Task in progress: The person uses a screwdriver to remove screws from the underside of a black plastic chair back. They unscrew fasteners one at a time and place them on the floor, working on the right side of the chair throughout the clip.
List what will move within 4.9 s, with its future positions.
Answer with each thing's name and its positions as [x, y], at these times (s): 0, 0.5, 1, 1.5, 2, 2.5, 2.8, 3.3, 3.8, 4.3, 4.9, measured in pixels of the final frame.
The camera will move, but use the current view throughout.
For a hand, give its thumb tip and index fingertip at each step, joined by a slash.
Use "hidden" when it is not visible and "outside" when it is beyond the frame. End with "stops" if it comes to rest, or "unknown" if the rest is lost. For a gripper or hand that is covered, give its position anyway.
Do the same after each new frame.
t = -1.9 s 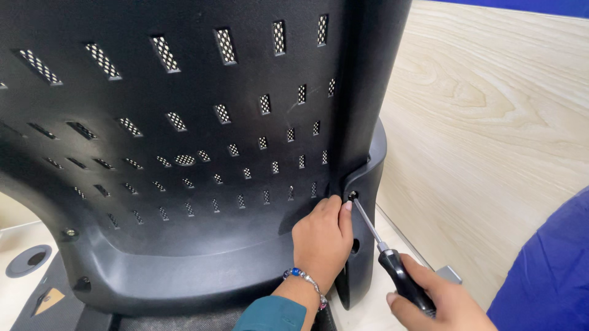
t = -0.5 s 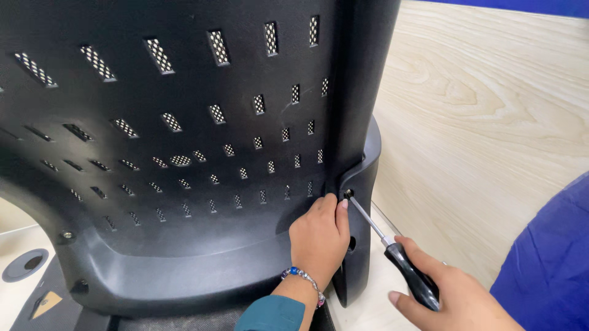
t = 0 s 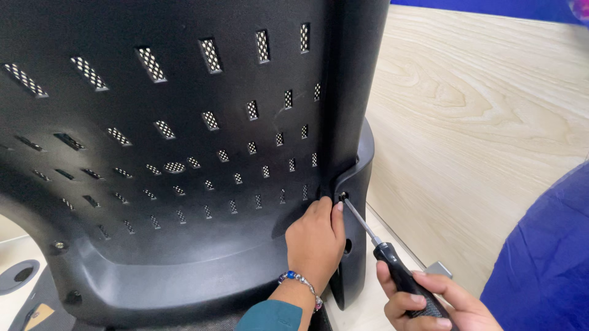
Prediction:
right hand: [420, 281]/[380, 274] [383, 292]/[384, 240] [427, 281]/[384, 270] [397, 303]/[395, 249] [444, 290]/[398, 267] [398, 296]/[404, 271] [403, 281]/[404, 264] [425, 284]/[390, 284] [394, 297]/[407, 254] [435, 286]/[399, 275] [414, 270]/[402, 269]

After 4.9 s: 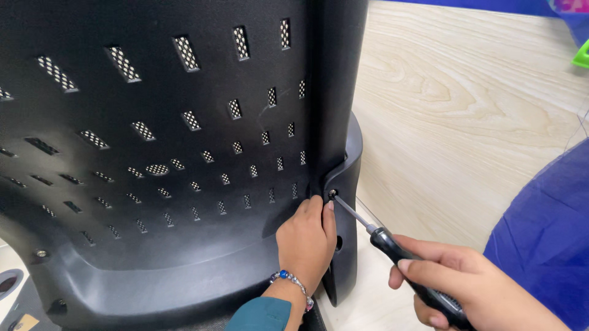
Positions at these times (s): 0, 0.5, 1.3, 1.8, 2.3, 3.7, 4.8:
black-handled screwdriver: [381, 238] [371, 251] [384, 241] [377, 247] [378, 247] [371, 248] [379, 248]
left hand: [328, 204]/[321, 213] [329, 203]/[322, 213] [329, 203]/[323, 214] [329, 203]/[321, 213] [329, 206]/[320, 206] [330, 205]/[322, 190] [329, 207]/[318, 197]
right hand: [405, 265]/[393, 264] [374, 295]/[381, 242] [407, 282]/[401, 247] [422, 283]/[394, 255] [420, 269]/[369, 259] [374, 301]/[368, 248] [403, 288]/[405, 253]

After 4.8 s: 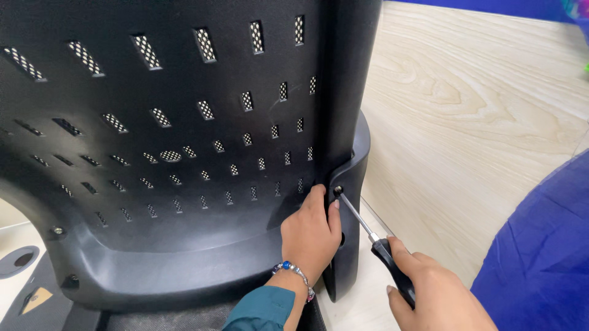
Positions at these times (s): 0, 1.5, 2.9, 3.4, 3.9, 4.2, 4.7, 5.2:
right hand: [403, 287]/[406, 253] [427, 278]/[387, 252] [411, 286]/[412, 245] [431, 276]/[400, 261] [410, 301]/[396, 240] [411, 292]/[392, 244] [397, 291]/[388, 234] [403, 269]/[382, 259]

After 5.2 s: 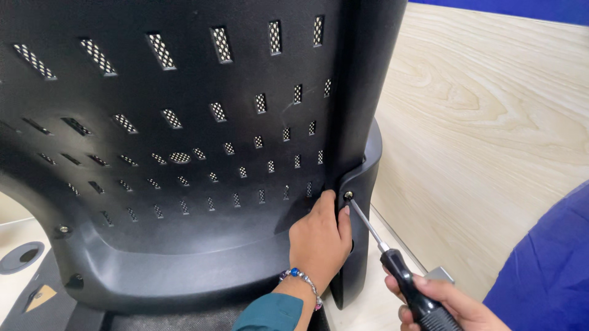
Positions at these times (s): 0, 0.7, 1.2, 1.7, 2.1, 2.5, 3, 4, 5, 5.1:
black-handled screwdriver: [392, 259] [386, 264] [380, 262] [393, 260] [386, 264] [383, 255] [391, 262] [392, 256] [421, 272] [426, 271]
left hand: [344, 209]/[334, 204] [346, 210]/[346, 191] [346, 213]/[348, 193] [345, 214]/[346, 194] [345, 216]/[346, 192] [347, 215]/[348, 190] [349, 216]/[349, 193] [350, 214]/[348, 189] [354, 209]/[352, 193] [362, 204]/[351, 195]
right hand: [416, 279]/[393, 267] [415, 287]/[394, 265] [400, 284]/[385, 280] [430, 283]/[403, 267] [402, 296]/[398, 261] [420, 288]/[378, 273] [400, 296]/[396, 279] [441, 286]/[399, 261] [433, 304]/[432, 276] [439, 304]/[441, 280]

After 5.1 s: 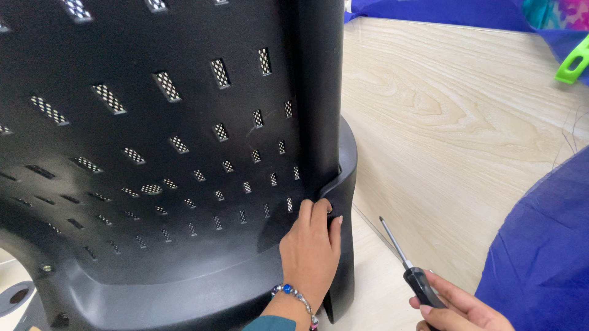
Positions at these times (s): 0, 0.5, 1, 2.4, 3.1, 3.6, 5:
black-handled screwdriver: [414, 277] [417, 269] [342, 254] [386, 286] [376, 257] [367, 251] [369, 325]
small metal screw: [329, 209] [278, 241] [226, 274] [348, 306] [359, 281] [364, 270] [370, 283]
left hand: [337, 219]/[327, 210] [336, 224]/[328, 227] [223, 281]/[215, 270] [350, 317]/[330, 292] [350, 259]/[326, 229] [358, 264]/[324, 219] [329, 268]/[327, 230]
right hand: [428, 311]/[430, 285] [427, 301]/[426, 275] [359, 302]/[359, 245] [367, 305]/[357, 299] [363, 265]/[370, 273] [359, 257]/[371, 263] [366, 326]/outside

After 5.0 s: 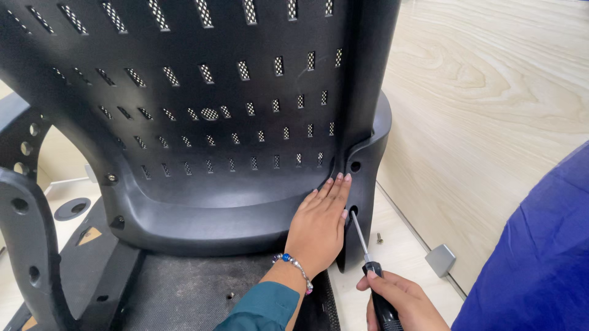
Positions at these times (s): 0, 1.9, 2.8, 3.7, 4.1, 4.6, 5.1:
black-handled screwdriver: [372, 269] [369, 261] [363, 263] [374, 265] [369, 275] [368, 275] [366, 281]
left hand: [343, 209]/[345, 176] [366, 231]/[373, 236] [355, 218]/[366, 230] [357, 224]/[374, 231] [356, 221]/[372, 239] [354, 218]/[371, 234] [356, 220]/[371, 245]

